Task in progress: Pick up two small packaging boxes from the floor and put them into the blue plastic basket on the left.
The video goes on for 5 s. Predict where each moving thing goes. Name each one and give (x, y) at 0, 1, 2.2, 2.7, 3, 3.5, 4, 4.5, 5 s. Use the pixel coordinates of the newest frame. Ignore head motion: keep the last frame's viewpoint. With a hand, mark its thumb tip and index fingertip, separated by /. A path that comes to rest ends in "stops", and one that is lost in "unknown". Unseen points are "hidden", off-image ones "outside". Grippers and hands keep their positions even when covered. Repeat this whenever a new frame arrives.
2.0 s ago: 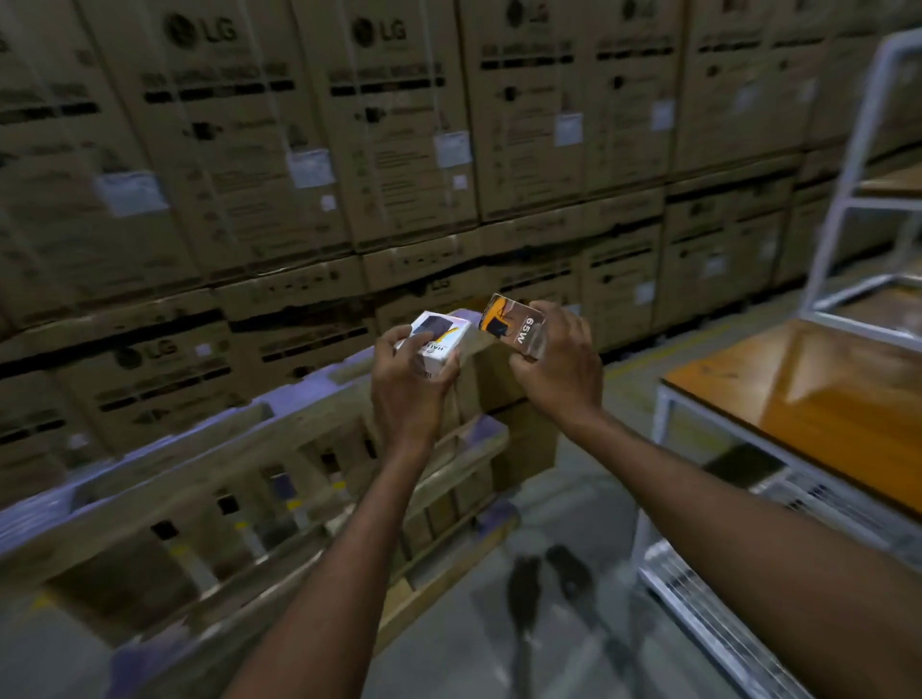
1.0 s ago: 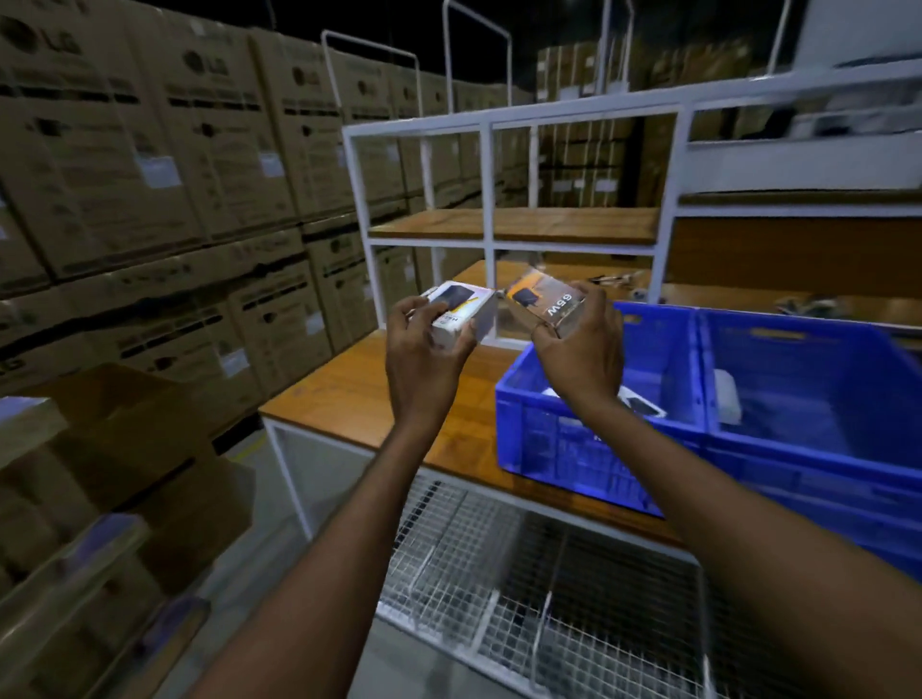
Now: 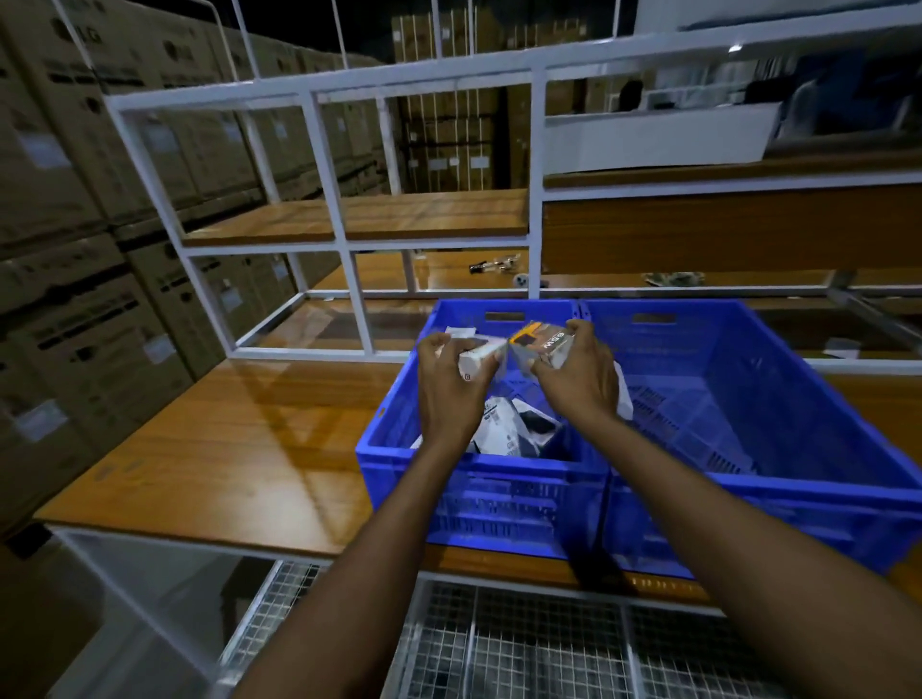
small brown and orange 65W box: (542, 346) (566, 417) hidden hidden hidden hidden hidden hidden hidden
left hand: (497, 356)/(476, 351) (211, 481)/(183, 456) unknown
right hand: (530, 357)/(568, 327) (319, 432)/(328, 390) unknown

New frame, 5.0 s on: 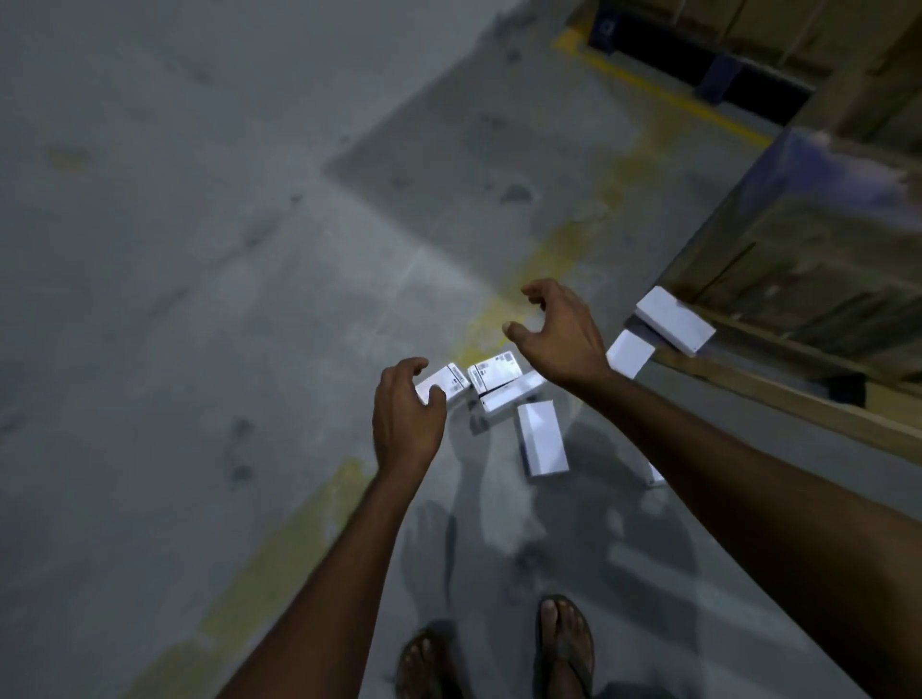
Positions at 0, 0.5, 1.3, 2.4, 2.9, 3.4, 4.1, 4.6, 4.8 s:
small white box with printed label: (444, 385) (450, 381) (449, 381) (461, 231) hidden hidden hidden hidden hidden
small brown and orange 65W box: (494, 372) (494, 372) (485, 375) (664, 220) hidden hidden hidden hidden hidden
left hand: (433, 390)/(424, 363) (452, 394)/(435, 369) (456, 400)/(437, 382) (495, 251)/(417, 207) unknown
right hand: (506, 325)/(524, 293) (489, 369)/(494, 341) (480, 400)/(478, 363) (688, 155)/(693, 145) unknown

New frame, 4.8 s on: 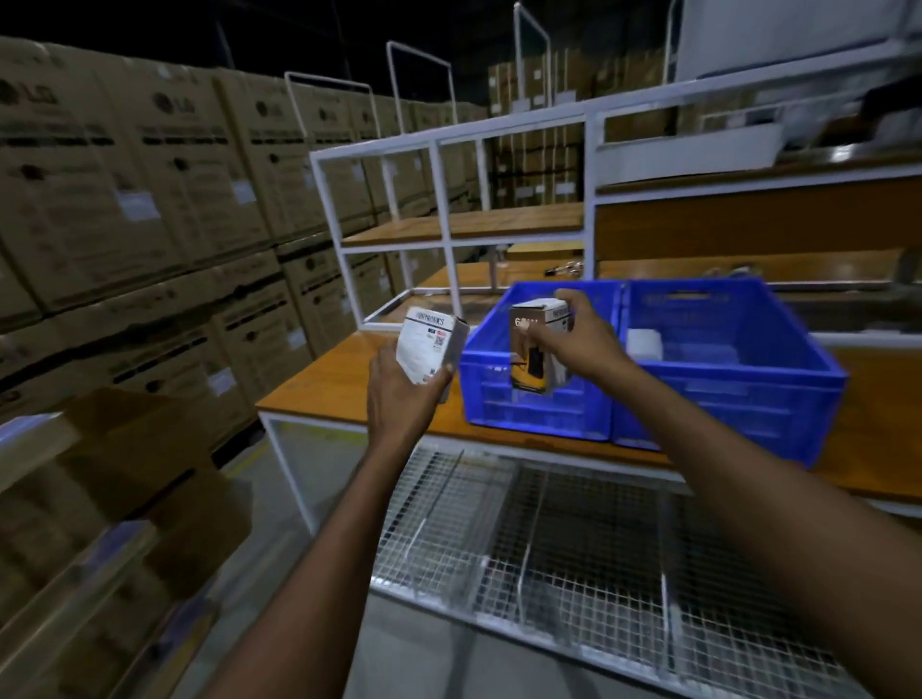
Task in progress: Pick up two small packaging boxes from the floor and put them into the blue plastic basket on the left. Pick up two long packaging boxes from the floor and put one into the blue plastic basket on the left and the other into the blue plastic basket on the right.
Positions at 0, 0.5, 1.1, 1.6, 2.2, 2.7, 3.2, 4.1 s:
small white box with printed label: (429, 346) (497, 287) (511, 293) (507, 338) (507, 338) (507, 338) hidden hidden
small brown and orange 65W box: (539, 344) (570, 302) (559, 306) (538, 331) (538, 331) (538, 331) hidden hidden
left hand: (449, 368)/(410, 345) (510, 296)/(475, 282) (520, 299)/(496, 294) (512, 302)/(496, 296) (466, 308)/(461, 293) (358, 388)/(336, 378) outside unknown
right hand: (527, 320)/(556, 293) (552, 279)/(583, 261) (543, 284)/(575, 273) (556, 286)/(584, 280) (526, 287)/(535, 277) (414, 354)/(417, 340) (132, 534)/(147, 502) outside

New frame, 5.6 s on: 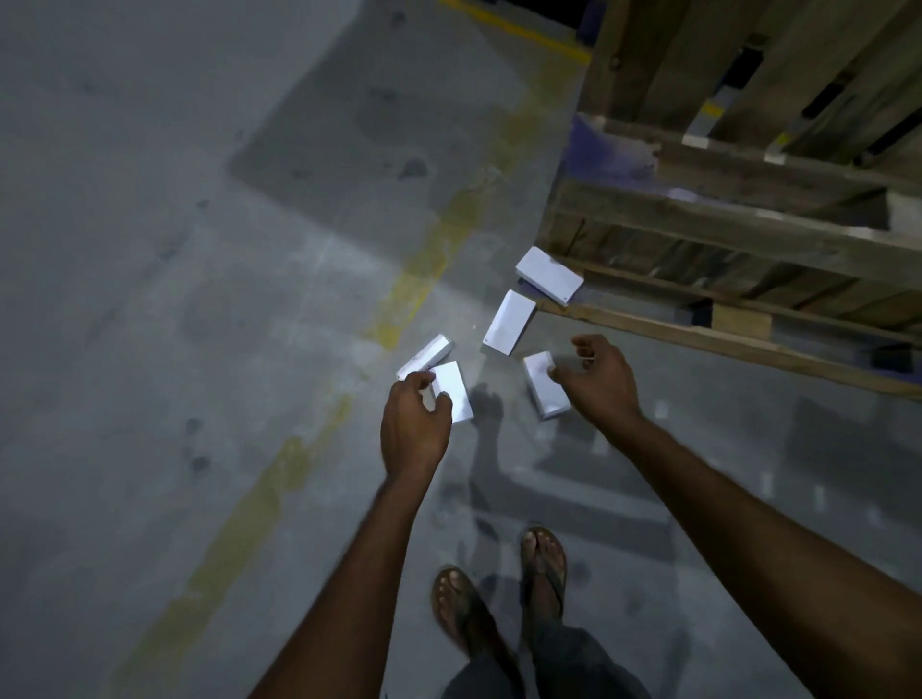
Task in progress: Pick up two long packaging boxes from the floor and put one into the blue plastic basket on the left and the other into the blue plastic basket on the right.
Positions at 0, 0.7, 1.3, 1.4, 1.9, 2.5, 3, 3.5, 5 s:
long white box with blue lettering: (424, 357) (424, 357) (427, 358) (429, 357) (426, 358) (482, 219) hidden hidden hidden
long white box: (451, 392) (451, 392) (448, 389) (448, 388) (466, 382) (591, 247) hidden hidden hidden
left hand: (441, 395)/(432, 378) (415, 395)/(404, 381) (417, 383)/(404, 367) (420, 382)/(409, 370) (423, 383)/(406, 371) (484, 281)/(447, 264) unknown
right hand: (551, 370)/(572, 343) (459, 407)/(471, 388) (436, 417)/(458, 387) (437, 418)/(458, 384) (461, 398)/(490, 368) (585, 308)/(608, 256) unknown

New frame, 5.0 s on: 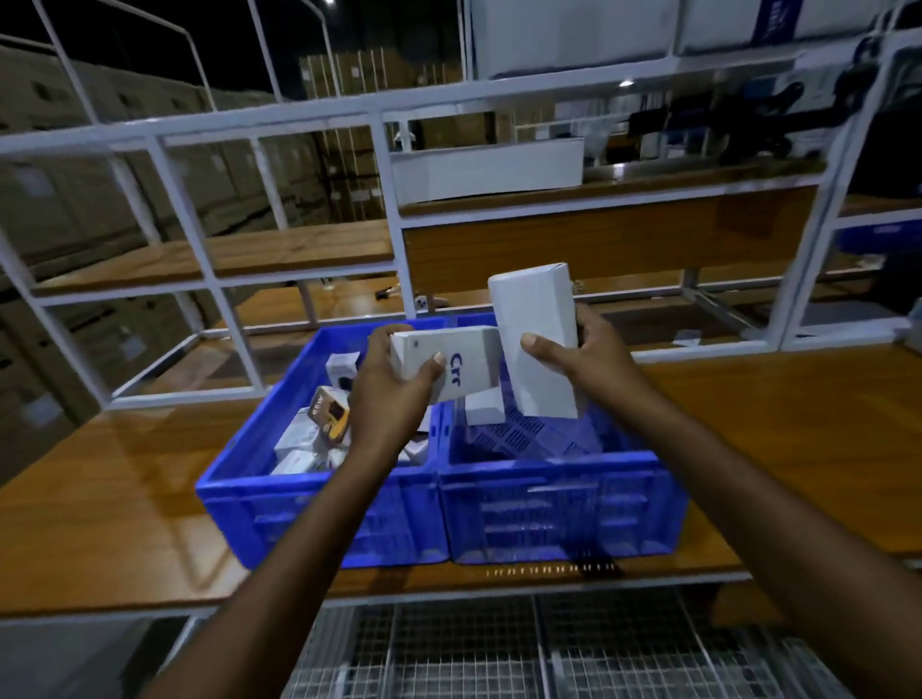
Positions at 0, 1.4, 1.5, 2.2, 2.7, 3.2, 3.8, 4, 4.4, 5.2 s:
long white box with blue lettering: (447, 360) (498, 426) (498, 426) hidden hidden hidden hidden hidden hidden hidden
long white box: (536, 340) (561, 424) (561, 424) hidden hidden hidden hidden hidden hidden hidden
left hand: (438, 354)/(412, 336) (484, 363)/(464, 332) (470, 377)/(453, 343) outside unknown
right hand: (524, 336)/(547, 308) (498, 347)/(506, 321) (489, 357)/(494, 331) outside unknown

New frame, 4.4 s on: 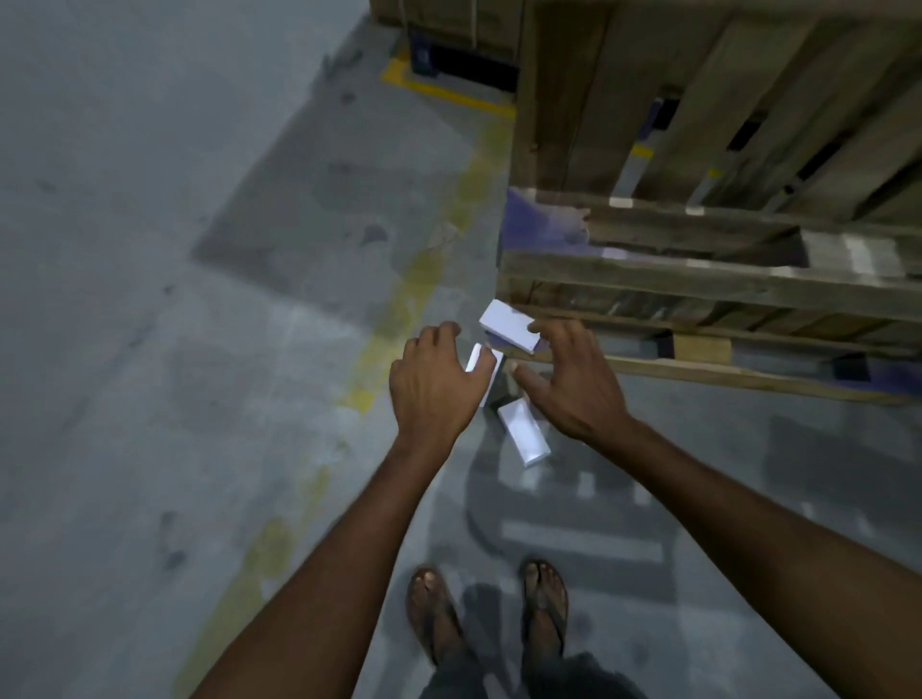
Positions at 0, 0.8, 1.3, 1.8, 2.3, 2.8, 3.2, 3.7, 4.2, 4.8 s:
long white box: (484, 370) (482, 365) (484, 367) (458, 368) (433, 286) (729, 169) hidden hidden hidden hidden
long white box: (510, 326) (512, 325) (511, 319) (512, 340) (536, 263) outside hidden hidden hidden hidden
left hand: (483, 349)/(456, 335) (491, 371)/(472, 358) (494, 393)/(468, 362) (459, 399)/(441, 356) (468, 316)/(390, 265) unknown
right hand: (518, 366)/(531, 332) (508, 358)/(525, 335) (518, 354)/(526, 321) (531, 379)/(526, 338) (545, 298)/(587, 245) unknown

